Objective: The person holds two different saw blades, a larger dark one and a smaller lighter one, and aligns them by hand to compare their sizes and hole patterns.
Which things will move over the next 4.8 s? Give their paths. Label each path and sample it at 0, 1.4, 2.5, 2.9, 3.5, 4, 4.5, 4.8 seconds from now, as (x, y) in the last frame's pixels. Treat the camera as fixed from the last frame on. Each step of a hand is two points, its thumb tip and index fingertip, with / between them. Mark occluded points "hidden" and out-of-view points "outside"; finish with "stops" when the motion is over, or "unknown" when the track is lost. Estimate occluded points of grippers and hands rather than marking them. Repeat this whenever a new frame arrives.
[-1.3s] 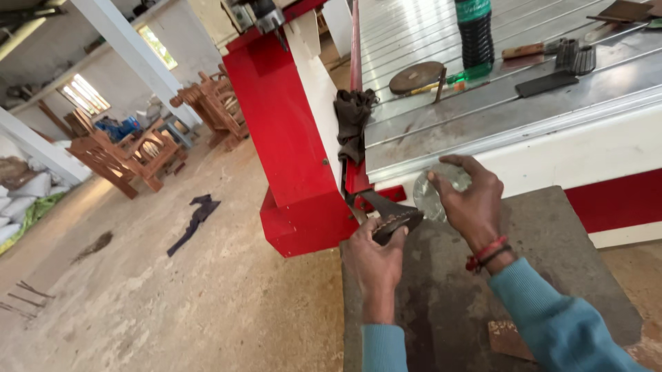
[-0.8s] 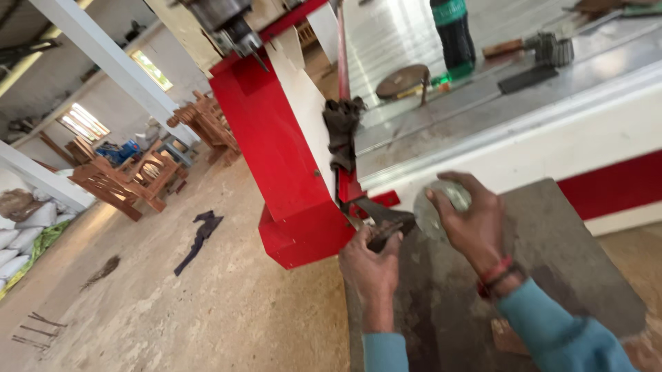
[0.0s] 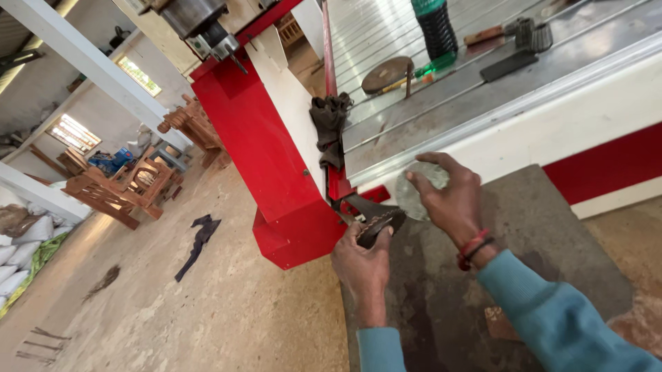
small silver circular blade: (422, 191) (428, 194) (419, 187) (417, 186) (426, 193) (419, 189) (435, 241) (425, 241)
right hand: (413, 176)/(423, 160) (418, 177)/(427, 163) (412, 169)/(421, 156) (408, 169)/(417, 154) (418, 177)/(427, 162) (414, 171)/(423, 157) (413, 226)/(410, 211) (408, 220)/(406, 210)

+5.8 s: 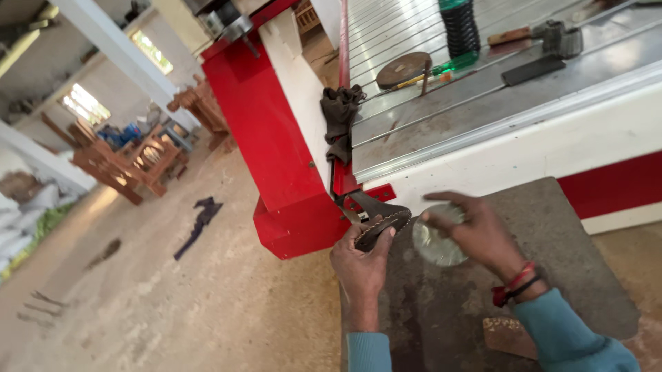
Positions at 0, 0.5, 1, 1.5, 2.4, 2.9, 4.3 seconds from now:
small silver circular blade: (442, 235) (449, 208) (432, 206) (434, 196) (429, 198) (418, 188) (420, 192)
right hand: (422, 217)/(425, 200) (433, 196)/(438, 174) (412, 196)/(421, 172) (419, 180)/(430, 163) (414, 174)/(423, 157) stops

